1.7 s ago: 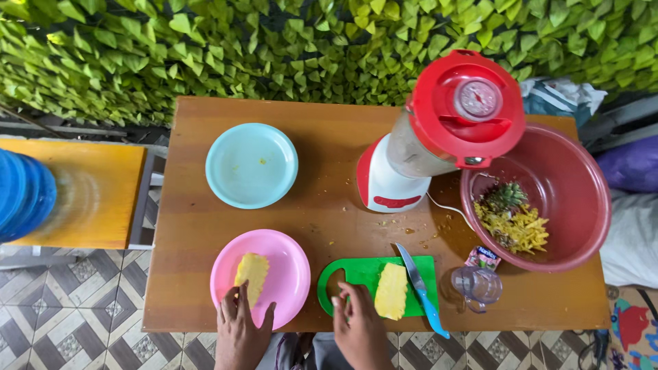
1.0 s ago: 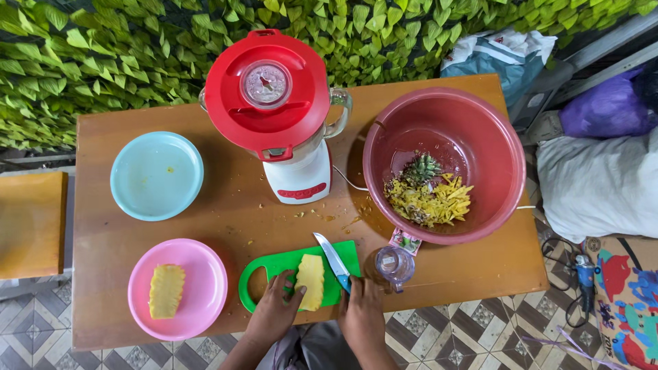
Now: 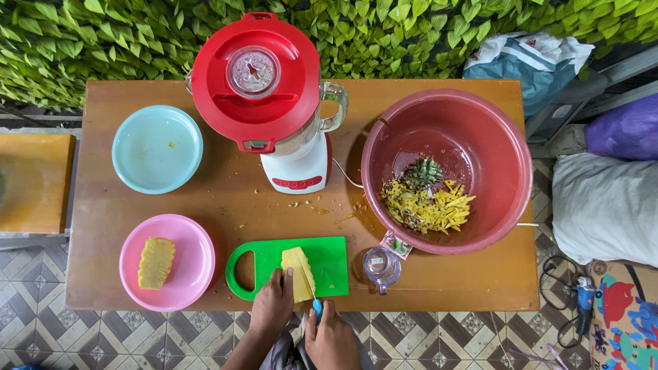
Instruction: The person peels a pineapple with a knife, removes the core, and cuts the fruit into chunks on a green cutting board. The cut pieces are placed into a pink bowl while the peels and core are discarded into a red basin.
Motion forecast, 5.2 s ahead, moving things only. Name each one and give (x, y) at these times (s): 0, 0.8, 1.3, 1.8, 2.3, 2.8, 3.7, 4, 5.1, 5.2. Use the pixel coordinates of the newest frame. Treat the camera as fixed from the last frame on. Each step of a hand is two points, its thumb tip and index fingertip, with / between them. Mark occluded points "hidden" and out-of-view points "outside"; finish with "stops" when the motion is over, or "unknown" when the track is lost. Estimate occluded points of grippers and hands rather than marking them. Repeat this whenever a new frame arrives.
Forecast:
knife with blue handle: (314, 296) (306, 298) (304, 296) (301, 289) (297, 283) (298, 292) (304, 291) (304, 293) (311, 298) (311, 298)
left hand: (289, 275)/(283, 281) (291, 274)/(284, 287) (292, 274)/(285, 285) (293, 273)/(286, 284) (292, 273)/(285, 285) (291, 273)/(285, 286) (303, 297)/(277, 251) (304, 298)/(278, 251) (312, 302)/(281, 251) (312, 302)/(278, 253)
right hand: (311, 311)/(323, 306) (306, 314)/(318, 313) (302, 313)/(318, 308) (300, 311)/(318, 302) (298, 305)/(318, 304) (301, 323)/(320, 300) (302, 317)/(323, 296) (305, 320)/(324, 298) (316, 323)/(332, 303) (316, 324)/(331, 303)

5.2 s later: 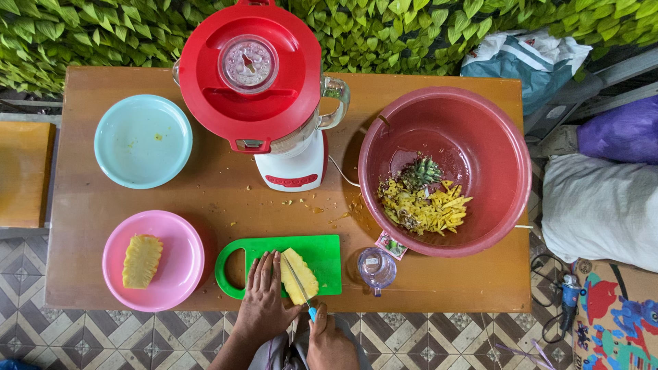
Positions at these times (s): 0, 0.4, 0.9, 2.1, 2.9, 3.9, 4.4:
left hand: (307, 304)/(273, 254) (298, 289)/(270, 256) (304, 302)/(282, 264) (307, 299)/(284, 265) (301, 292)/(285, 259) (314, 296)/(312, 256) (311, 293)/(311, 257)
right hand: (310, 325)/(326, 304) (311, 324)/(326, 305) (311, 323)/(327, 304) (309, 320)/(327, 299) (306, 314)/(324, 292) (318, 309)/(334, 311) (319, 311)/(335, 313)

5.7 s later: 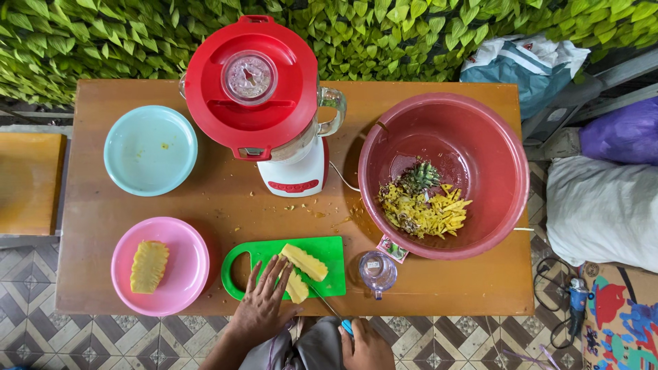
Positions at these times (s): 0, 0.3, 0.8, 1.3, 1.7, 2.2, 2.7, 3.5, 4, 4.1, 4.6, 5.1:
knife with blue handle: (338, 317) (340, 319) (311, 293) (315, 279) (317, 279) (311, 275) (308, 282) (306, 306) (324, 285) (327, 278) (307, 271) (301, 333)
peeled pineapple piece: (293, 283) (293, 280) (291, 282) (287, 282) (290, 282) (287, 288) (276, 285) (273, 294) (283, 290) (286, 291) (284, 318) (274, 298)
left hand: (302, 308)/(286, 262) (286, 285)/(279, 250) (285, 296)/(274, 260) (274, 302)/(261, 281) (286, 299)/(275, 274) (290, 298)/(279, 279) (283, 293)/(271, 281) (257, 277)/(273, 269) (246, 286)/(273, 273) (249, 289)/(280, 280) (276, 298)/(301, 322) (264, 288)/(285, 295)
right hand: (342, 329)/(353, 318) (341, 328)/(351, 322) (307, 307)/(317, 298) (312, 291)/(320, 286) (311, 291)/(319, 286) (303, 287)/(310, 284) (302, 294)/(310, 286) (296, 323)/(294, 317) (308, 296)/(310, 295) (312, 288)/(314, 289) (302, 290)/(306, 292) (302, 350)/(302, 306)

